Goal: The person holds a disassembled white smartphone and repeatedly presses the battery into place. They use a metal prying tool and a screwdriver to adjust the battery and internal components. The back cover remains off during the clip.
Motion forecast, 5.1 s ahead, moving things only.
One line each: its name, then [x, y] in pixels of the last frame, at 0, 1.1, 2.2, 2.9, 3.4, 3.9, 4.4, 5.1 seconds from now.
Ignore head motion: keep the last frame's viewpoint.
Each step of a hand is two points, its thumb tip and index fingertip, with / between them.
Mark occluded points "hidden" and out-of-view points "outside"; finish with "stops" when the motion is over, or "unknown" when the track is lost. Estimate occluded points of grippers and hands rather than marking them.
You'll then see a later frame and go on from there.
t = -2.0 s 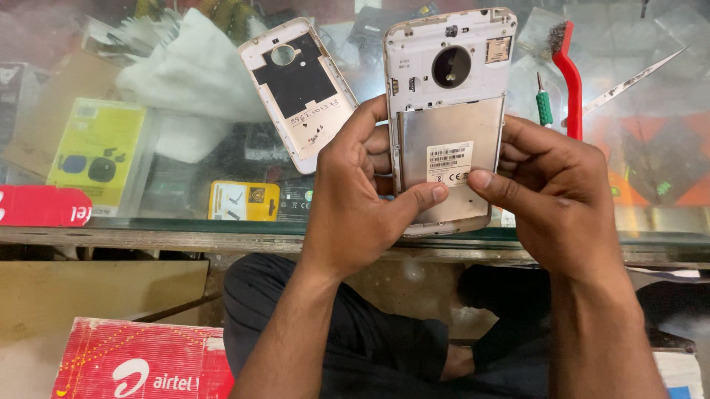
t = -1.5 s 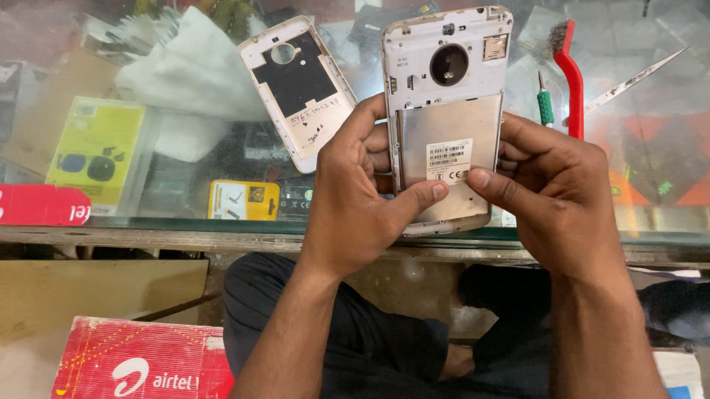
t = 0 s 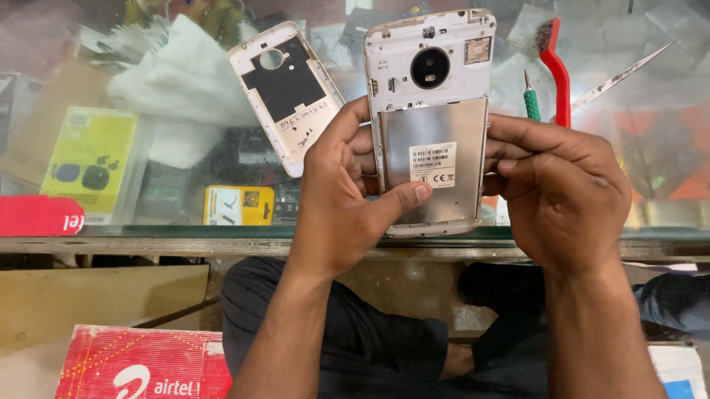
white smartphone body: [430, 116] [442, 132] [458, 137] [457, 200] [460, 201] [453, 200] [450, 199] [456, 202]
silver battery plate with label: [433, 163] [442, 179] [451, 186] [452, 243] [450, 243] [445, 245] stops
metal tweezers: [621, 75] [621, 75] hidden [607, 239] [585, 259] [593, 253] [533, 275] [561, 240]
left hand: [431, 187]/[399, 97] [438, 201]/[414, 112] [440, 202]/[425, 119] [446, 261]/[429, 191] [441, 258]/[428, 179] [435, 262]/[423, 173] [436, 262]/[419, 172] [434, 261]/[423, 178]
right hand: [528, 162]/[484, 122] [616, 172]/[639, 108] [688, 258]/outside [601, 243]/[612, 239] [572, 248]/[590, 261] [554, 225]/[559, 226] [509, 299]/[516, 271] [591, 281]/[582, 245]

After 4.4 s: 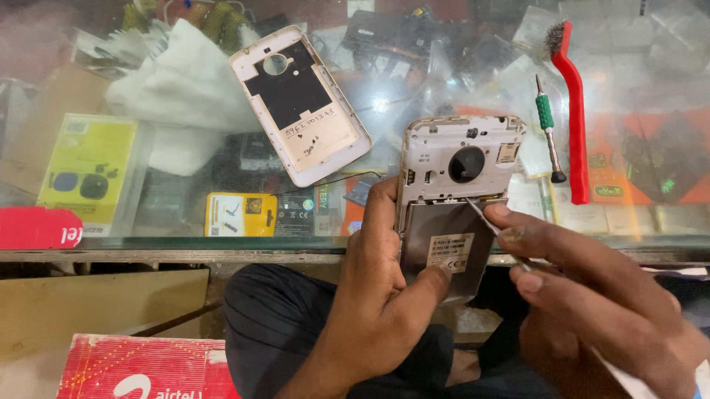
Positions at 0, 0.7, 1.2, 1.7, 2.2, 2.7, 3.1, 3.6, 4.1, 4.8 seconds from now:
white smartphone body: [456, 203] [462, 207] [465, 214] [478, 221] [477, 218] [476, 219] [474, 217] [476, 219] [477, 217] [470, 215]
silver battery plate with label: [449, 249] [452, 255] [453, 259] [461, 268] stops
metal tweezers: [544, 283] [570, 245] [610, 206] [609, 182] [599, 180] [597, 176] [652, 271] [582, 261] [521, 315] [605, 309]
left hand: [442, 268]/[424, 175] [440, 267]/[428, 182] [442, 275]/[433, 188] [447, 245]/[453, 189] [449, 227]/[456, 189] [448, 223]/[448, 207] [448, 220]/[449, 191] [451, 222]/[449, 194] [450, 220]/[448, 189] [433, 211]/[445, 180]
right hand: [518, 307]/[526, 278] [601, 287]/[591, 250] [557, 237]/[575, 207] [498, 223]/[511, 191] [501, 217]/[504, 182] [502, 222]/[509, 187] [651, 241]/[619, 212] [547, 249]/[556, 232] [509, 334]/[495, 271] [617, 294]/[616, 275]

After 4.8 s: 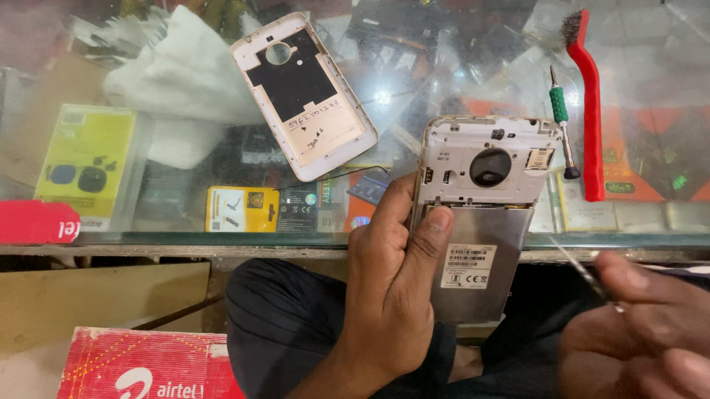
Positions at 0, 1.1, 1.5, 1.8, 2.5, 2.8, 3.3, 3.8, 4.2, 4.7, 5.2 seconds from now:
white smartphone body: [479, 211] [470, 206] [463, 207] [462, 210] [465, 212] [466, 213] [469, 214] [469, 215] [470, 215] [459, 212] [463, 213]
silver battery plate with label: [470, 264] [465, 259] [460, 259] [459, 261] [458, 264] [459, 266] [463, 267] [465, 271] [464, 269] [456, 268] [465, 261]
metal tweezers: [616, 307] [598, 223] [548, 288] [547, 292] [527, 297] [519, 300] [518, 304] [508, 325] [506, 326] [496, 351] [496, 357]
left hand: [442, 206]/[453, 174] [453, 211]/[455, 185] [447, 210]/[452, 184] [443, 212]/[447, 183] [433, 222]/[445, 177] [437, 220]/[448, 173] [436, 227]/[441, 165] [434, 222]/[444, 169] [431, 215]/[451, 178] [435, 218]/[442, 173] [434, 219]/[443, 170]
right hand: [628, 291]/[627, 272] [502, 257]/[537, 207] [466, 318]/[503, 241] [459, 327]/[499, 246] [453, 322]/[527, 235] [451, 325]/[520, 240] [451, 326]/[513, 248] [451, 337]/[513, 255] [453, 328]/[514, 250] [475, 327]/[499, 288] [470, 318]/[496, 288]

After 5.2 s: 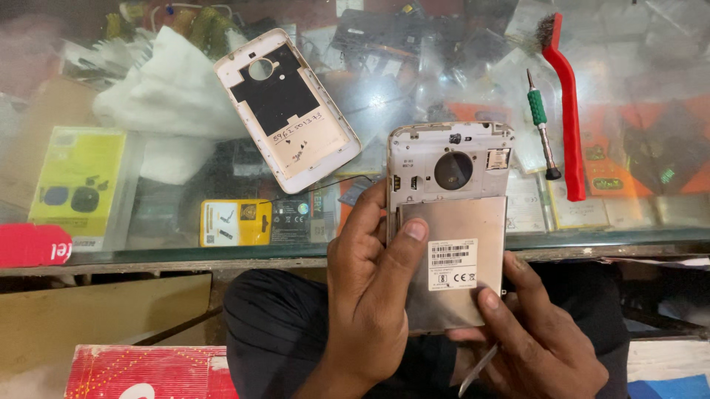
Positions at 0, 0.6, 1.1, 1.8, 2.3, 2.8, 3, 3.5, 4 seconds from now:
white smartphone body: [448, 216] [450, 217] [438, 142] [442, 135] [448, 136] [460, 152] [461, 153] [476, 181] [477, 184]
silver battery plate with label: [451, 264] [448, 262] [439, 181] [446, 182] [447, 185] [453, 205] [453, 208] [458, 228] [457, 231]
metal tweezers: [488, 357] [594, 327] [555, 193] [559, 183] [562, 184] [560, 191] [561, 192] [561, 191] [564, 197]
left hand: [416, 224]/[425, 176] [415, 222]/[428, 176] [403, 143]/[424, 125] [411, 151]/[416, 108] [439, 185]/[416, 104] [445, 206]/[428, 124] [443, 209]/[428, 132] [445, 229]/[442, 161] [449, 233]/[448, 164]
right hand: [463, 319]/[485, 289] [507, 287]/[530, 242] [479, 227]/[491, 162] [481, 215]/[492, 150] [483, 221]/[501, 161] [486, 214]/[490, 181] [484, 217]/[489, 183] [504, 200]/[497, 200] [501, 197]/[496, 205]

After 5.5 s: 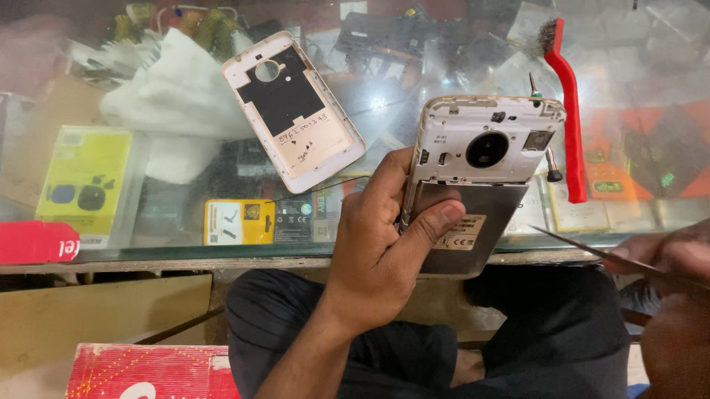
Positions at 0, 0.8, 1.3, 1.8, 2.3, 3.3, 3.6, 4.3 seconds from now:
white smartphone body: [476, 180] [482, 186] [468, 174] [466, 173] [456, 165] [459, 172] [457, 173] [451, 170]
metal tweezers: [632, 264] [598, 251] [568, 283] [548, 286] [521, 283] [566, 220] [565, 217] [560, 213]
left hand: [458, 204]/[450, 157] [459, 207]/[451, 160] [455, 198]/[442, 155] [448, 196]/[442, 155] [443, 189]/[439, 141] [425, 176]/[436, 146] [425, 182]/[433, 143] [418, 179]/[430, 143]
right hand: [647, 241]/[636, 229] [590, 247]/[577, 228] [559, 321]/[527, 245] [522, 316]/[509, 251] [495, 295]/[487, 242] [496, 199]/[525, 195] [495, 202]/[522, 191] [491, 217]/[520, 159]

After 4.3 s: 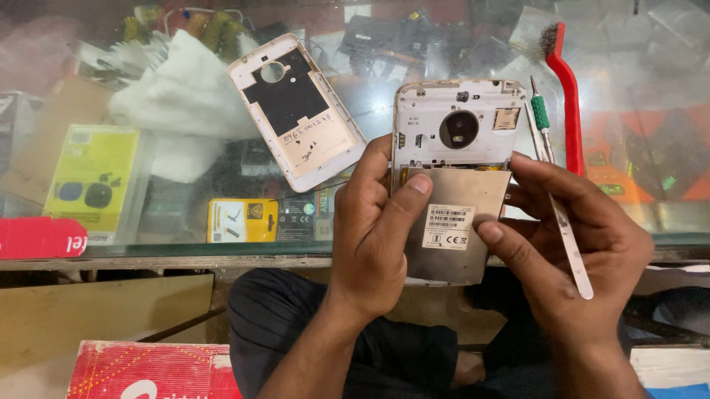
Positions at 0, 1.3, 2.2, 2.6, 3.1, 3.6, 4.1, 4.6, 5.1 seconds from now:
white smartphone body: [453, 170] [457, 169] [417, 147] [393, 151] [410, 153] [421, 162] stops
silver battery plate with label: [450, 225] [454, 231] [444, 193] [417, 199] [444, 215] [436, 211] [431, 214] [437, 215] [442, 216]
metal tweezers: [560, 213] [572, 216] [539, 244] [506, 248] [554, 255] [536, 257] [530, 257] [546, 260] [553, 275]
left hand: [419, 179]/[432, 143] [429, 168]/[445, 153] [388, 149]/[382, 111] [308, 134]/[390, 83] [333, 126]/[422, 93] [412, 186]/[408, 109] [410, 178]/[411, 113] [414, 178]/[417, 114] [415, 171]/[413, 114]
right hand: [491, 217]/[521, 159] [500, 226]/[519, 172] [448, 253]/[499, 240] [411, 260]/[484, 265] [473, 243]/[532, 260] [443, 266]/[484, 257] [435, 285]/[483, 262] [449, 279]/[491, 239] [448, 276]/[485, 234]

